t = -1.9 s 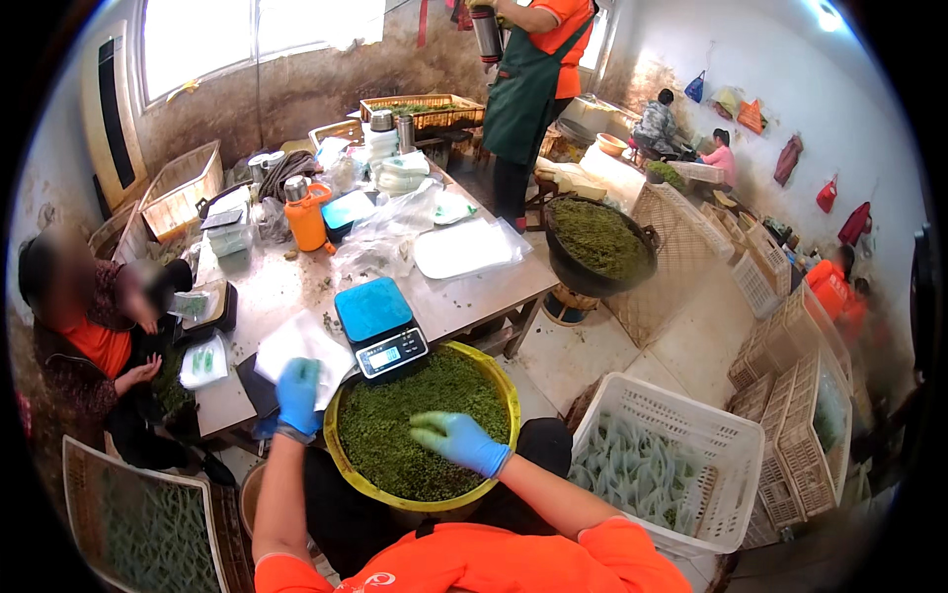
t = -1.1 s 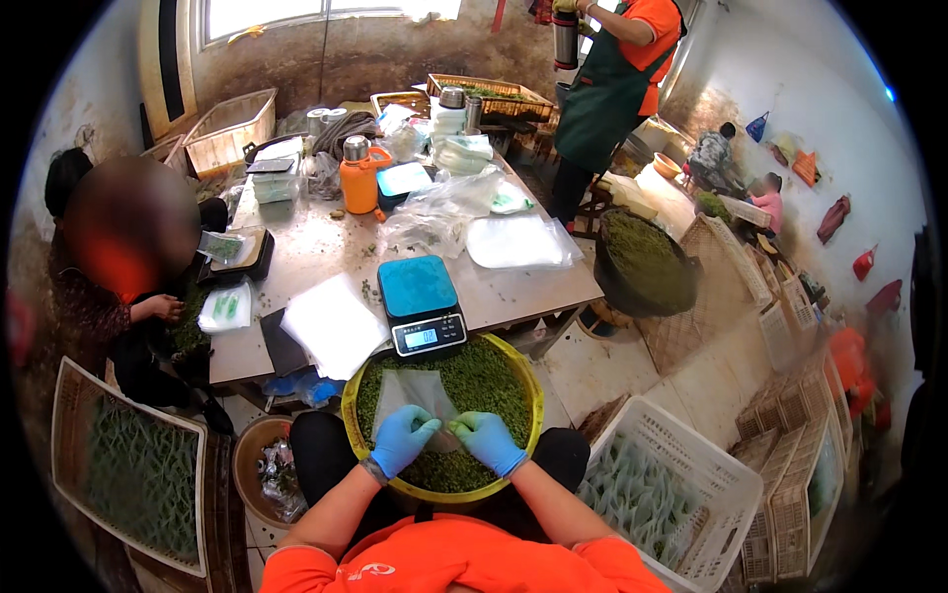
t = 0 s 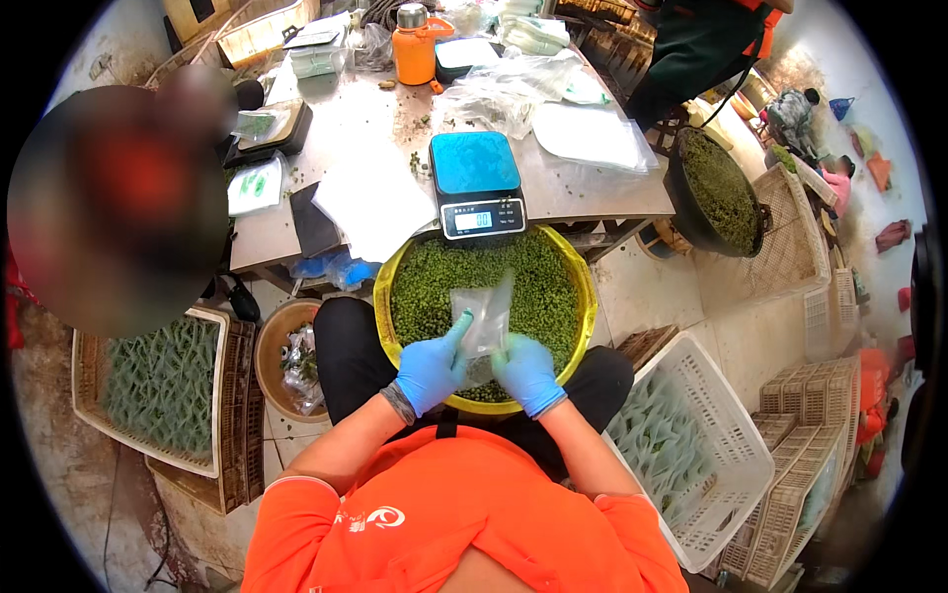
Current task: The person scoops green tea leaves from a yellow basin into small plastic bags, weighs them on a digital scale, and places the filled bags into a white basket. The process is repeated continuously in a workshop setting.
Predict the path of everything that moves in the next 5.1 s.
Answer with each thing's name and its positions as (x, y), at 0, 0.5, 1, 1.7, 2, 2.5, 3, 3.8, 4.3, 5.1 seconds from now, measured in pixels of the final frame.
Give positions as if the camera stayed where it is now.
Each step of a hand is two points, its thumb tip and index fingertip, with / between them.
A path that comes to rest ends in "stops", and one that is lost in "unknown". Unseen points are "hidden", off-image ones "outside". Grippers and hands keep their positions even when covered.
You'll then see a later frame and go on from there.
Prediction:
small clear plastic bag: (480, 323) (456, 307) (441, 286) (461, 296) (457, 287) (492, 308) (499, 280) (497, 271) (499, 289) (498, 281)
left hand: (458, 356)/(469, 313) (434, 313)/(450, 284) (419, 293)/(428, 277) (440, 301)/(451, 292) (436, 289)/(450, 282) (486, 287)/(494, 286) (488, 273)/(496, 274) (483, 279)/(493, 273) (488, 280)/(493, 293) (480, 260)/(483, 243)
right hand: (489, 351)/(501, 351) (515, 320)/(506, 296) (473, 343)/(479, 304) (481, 344)/(477, 305) (483, 317)/(483, 296) (510, 278)/(507, 243) (521, 298)/(517, 243) (509, 268)/(510, 224) (509, 268)/(507, 254) (517, 257)/(524, 253)

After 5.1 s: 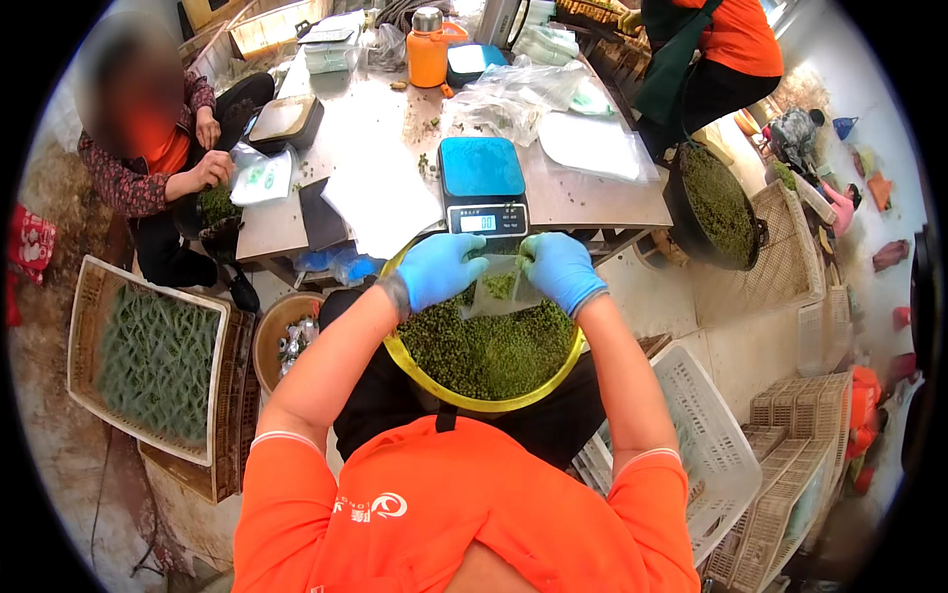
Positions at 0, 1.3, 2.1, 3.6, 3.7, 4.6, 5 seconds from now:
small clear plastic bag: (499, 285) (501, 266) (511, 293) (515, 289) (512, 288) (524, 293) (524, 299)
left hand: (484, 264)/(488, 247) (484, 289)/(483, 284) (480, 307)/(481, 307) (495, 310)/(499, 312) (497, 312)/(502, 313) stops
right hand: (519, 263)/(525, 259) (497, 341)/(497, 320) (509, 268)/(514, 230) (538, 293)/(529, 269) (537, 291)/(527, 268) (536, 287)/(526, 269) (525, 328)/(510, 305)

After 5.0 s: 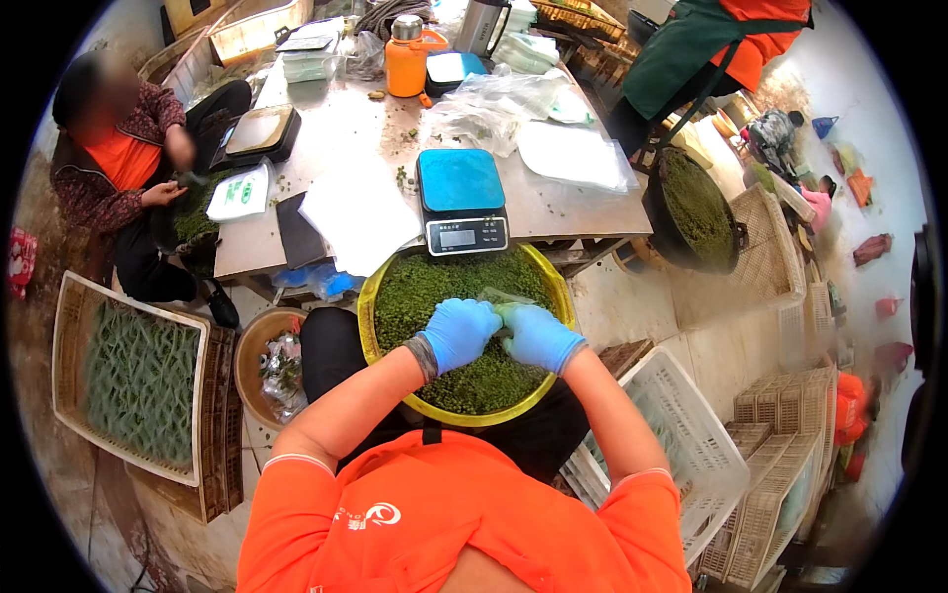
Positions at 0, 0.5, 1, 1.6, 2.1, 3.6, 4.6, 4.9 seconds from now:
small clear plastic bag: (504, 308) (487, 271) (495, 294) (466, 185) stops
left hand: (485, 326)/(483, 328) (470, 328)/(458, 248) (477, 322)/(468, 268) (438, 330)/(434, 295) (469, 345)/(474, 303) (467, 318)/(478, 320) (446, 325)/(444, 300) (464, 309)/(465, 277)
right hand: (507, 339)/(490, 317) (495, 275)/(494, 274) (494, 287)/(500, 292) (487, 305)/(485, 289) (476, 350)/(483, 340) (483, 312)/(483, 305) (472, 309)/(466, 282) (482, 256)/(473, 237)

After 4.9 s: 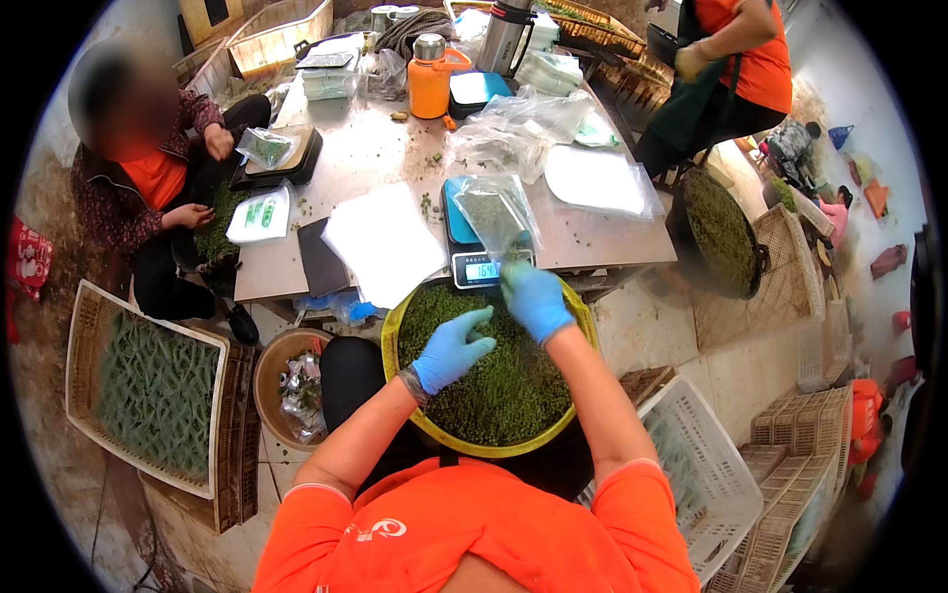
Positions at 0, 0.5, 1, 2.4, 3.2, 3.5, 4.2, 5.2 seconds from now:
small clear plastic bag: (496, 216) (495, 212) (497, 214) (506, 250) (523, 364) (516, 371) (582, 404) (682, 491)
left hand: (489, 344)/(490, 310) (497, 279)/(509, 246) (494, 366)/(501, 361) (467, 307)/(439, 242) (533, 383)/(535, 352) (523, 392)/(535, 364) (560, 442)/(585, 397) (414, 263)/(410, 232)
right hand: (508, 288)/(498, 268) (504, 253)/(509, 250) (498, 348)/(500, 342) (522, 212)/(518, 210) (527, 410)/(516, 388) (522, 421)/(515, 401) (611, 401)/(600, 394) (685, 500)/(695, 490)

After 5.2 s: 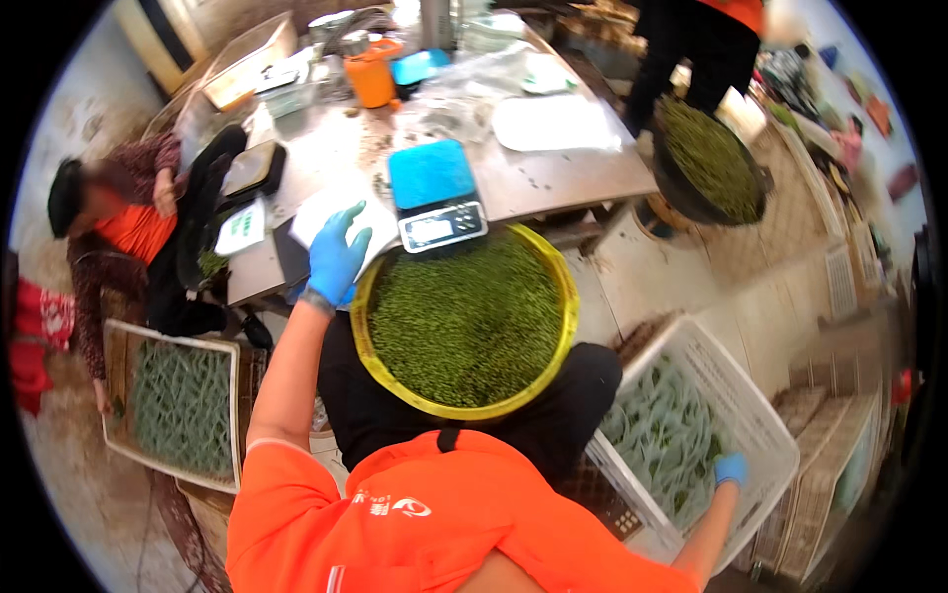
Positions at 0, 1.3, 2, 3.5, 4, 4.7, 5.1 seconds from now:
small clear plastic bag: (341, 222) (461, 309) (473, 282) (431, 308) (438, 289) (458, 282) (463, 272)
left hand: (369, 232)/(362, 205) (443, 306)/(439, 319) (506, 344)/(487, 298) (418, 310)/(429, 291) (425, 288)/(434, 295) (454, 280)/(456, 289) (470, 280)/(478, 284)
right hand: (716, 460)/(728, 448) (484, 323)/(503, 332) (491, 325)/(499, 302) (502, 305)/(501, 261) (479, 346)/(474, 292) (467, 297)/(461, 259) (467, 303)/(473, 264)

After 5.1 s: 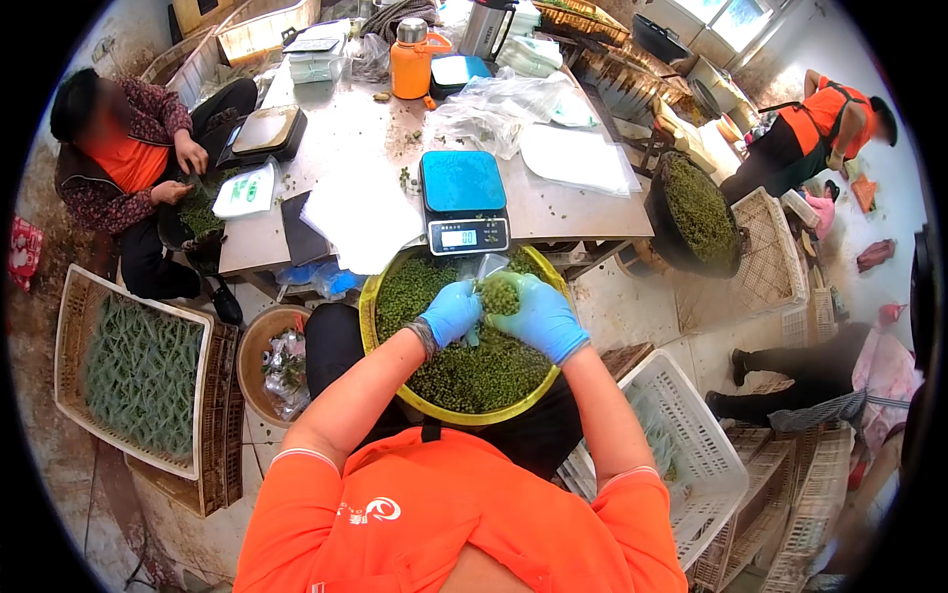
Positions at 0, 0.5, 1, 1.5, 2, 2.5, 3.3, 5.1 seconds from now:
small clear plastic bag: (483, 286) (482, 285) (485, 283) (476, 286) (476, 287) (482, 303) (484, 311) (492, 301)
left hand: (485, 295)/(489, 299) (486, 302)/(490, 301) (484, 302)/(487, 302) (475, 310)/(480, 300) (475, 304)/(482, 297) (479, 313)/(489, 308) (468, 308)/(474, 317) (463, 303)/(462, 295)
right hand: (487, 317)/(494, 280) (490, 317)/(498, 274) (496, 297)/(500, 277) (486, 302)/(496, 275) (491, 301)/(499, 263) (486, 282)/(506, 273) (502, 289)/(516, 274) (512, 286)/(521, 295)

